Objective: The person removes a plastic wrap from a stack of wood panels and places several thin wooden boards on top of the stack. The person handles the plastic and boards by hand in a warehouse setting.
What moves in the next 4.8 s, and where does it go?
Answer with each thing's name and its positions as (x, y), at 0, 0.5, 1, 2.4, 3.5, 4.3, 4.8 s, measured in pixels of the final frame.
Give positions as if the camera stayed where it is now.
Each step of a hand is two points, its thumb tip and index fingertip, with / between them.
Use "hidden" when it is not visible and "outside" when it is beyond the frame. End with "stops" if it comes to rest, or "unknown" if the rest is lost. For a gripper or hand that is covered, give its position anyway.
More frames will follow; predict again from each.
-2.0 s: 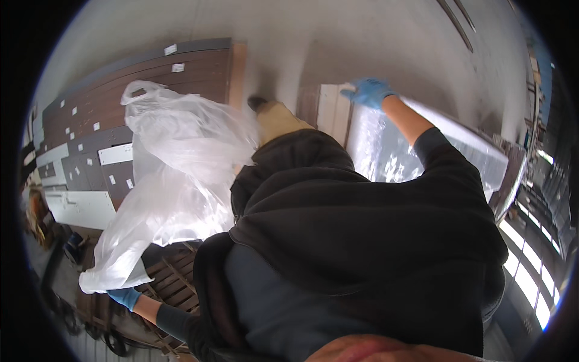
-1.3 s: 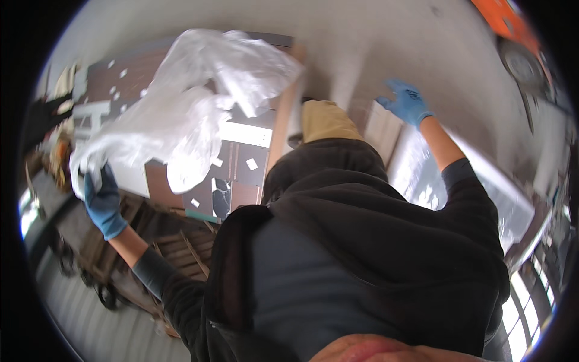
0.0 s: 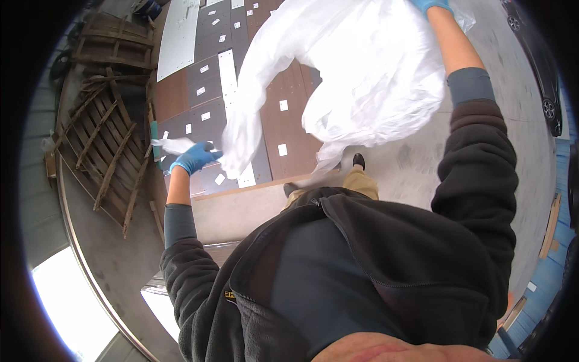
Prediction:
translucent plastic sheet: (348, 63) (410, 35) (394, 59) (355, 2) outside outside outside
left hand: (220, 154)/(212, 153) outside (327, 74)/(310, 71) (412, 7)/outside outside (349, 3)/(332, 8) outside/(322, 4)

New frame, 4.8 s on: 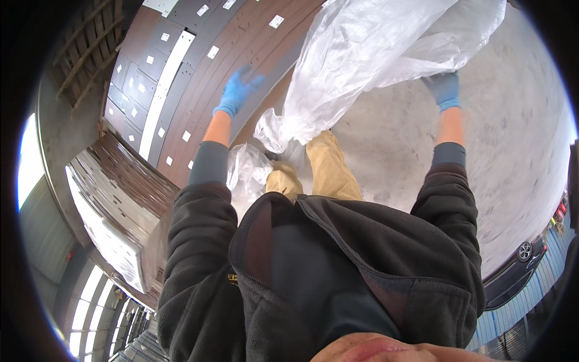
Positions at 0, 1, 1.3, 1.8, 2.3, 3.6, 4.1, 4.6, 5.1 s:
translucent plastic sheet: (371, 50) (263, 42) (218, 27) (250, 10) (228, 22) (206, 90) (208, 121) (196, 87) (209, 101)
left hand: (259, 76)/(250, 70) (158, 73)/(153, 76) (136, 76)/(129, 72) (216, 117)/(223, 113) (168, 141)/(161, 135) (178, 153)/(173, 146) (157, 165)/(150, 169) (147, 170)/(142, 171) (166, 194)/(165, 195)
right hand: (448, 61)/(436, 56) (291, 53)/(264, 67) (230, 59)/(209, 64) (219, 121)/(219, 133) (249, 25)/(251, 4) (249, 49)/(249, 40) (244, 49)/(241, 39) (236, 48)/(232, 46) (246, 56)/(246, 51)

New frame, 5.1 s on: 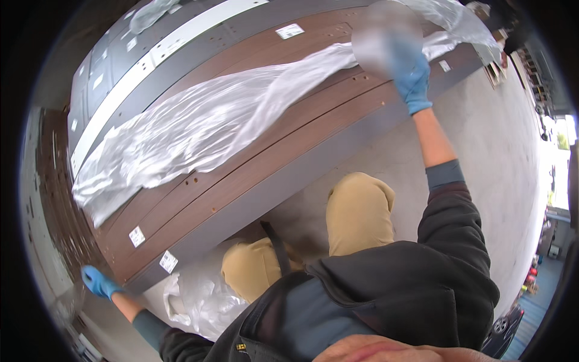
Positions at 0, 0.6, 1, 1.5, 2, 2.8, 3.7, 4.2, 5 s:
translucent plastic sheet: (235, 113) (257, 65) (180, 4) (229, 82) (196, 113) (136, 231) (212, 156) (240, 110) (328, 65)
left hand: (85, 262)/(83, 261) (114, 175)/(109, 168) (64, 201)/(68, 194) (96, 219)/(98, 225) (97, 214)/(95, 214) (150, 264)/(146, 257) (135, 234)/(117, 225) (127, 232)/(109, 214) (182, 154)/(171, 124)
right hand: (387, 55)/(390, 46) (377, 16)/(376, 3) outside (332, 32)/(337, 3) (363, 68)/(349, 56) (273, 137)/(253, 114) (216, 119)/(208, 88) (340, 77)/(347, 46) (431, 82)/(430, 76)

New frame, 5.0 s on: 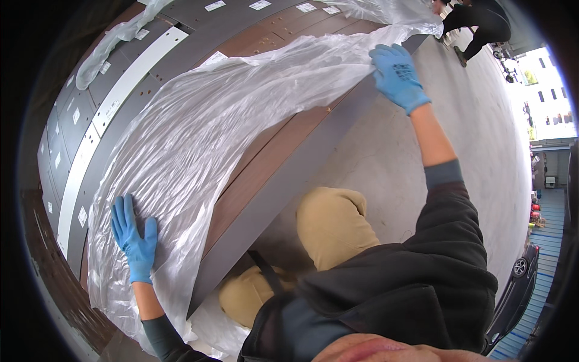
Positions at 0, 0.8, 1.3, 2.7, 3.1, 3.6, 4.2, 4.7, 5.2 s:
translucent plastic sheet: (217, 127) (202, 194) hidden hidden hidden hidden hidden hidden hidden
translucent plastic sheet: (213, 335) (213, 335) (239, 324) hidden hidden hidden hidden hidden hidden
left hand: (147, 220)/(127, 196) (124, 260)/(101, 249) (239, 322)/(239, 329) unknown
right hand: (376, 69)/(374, 62) (355, 84)/(351, 66) (213, 125)/(192, 111) unknown

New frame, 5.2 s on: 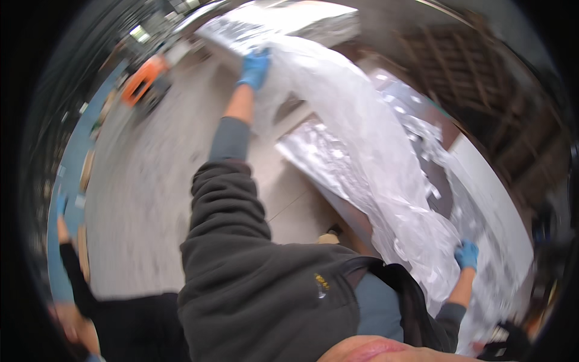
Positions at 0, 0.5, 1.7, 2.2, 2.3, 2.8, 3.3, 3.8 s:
translucent plastic sheet: (371, 149) (360, 168) (323, 154) (318, 152) (318, 152) (315, 145) stops
left hand: (263, 50)/(263, 53) (217, 120)/(217, 120) (199, 181)/(199, 180) (201, 193)/(201, 192) (202, 194)/(201, 193) (202, 195)/(201, 193) (201, 193)/(201, 192) (196, 194)/(198, 197)
right hand: (461, 247)/(463, 244) (521, 195)/(523, 180) (513, 130)/(512, 108) (511, 120)/(510, 101) (511, 121)/(509, 101) (509, 118)/(507, 96) (508, 116)/(505, 94) (507, 116)/(502, 89)

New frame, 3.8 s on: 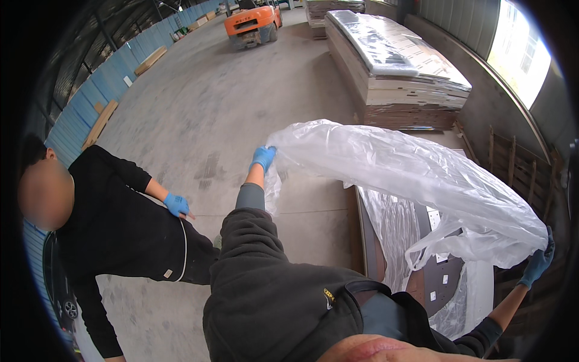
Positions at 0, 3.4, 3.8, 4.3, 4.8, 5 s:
translucent plastic sheet: (421, 181) (511, 337) outside hidden outside outside

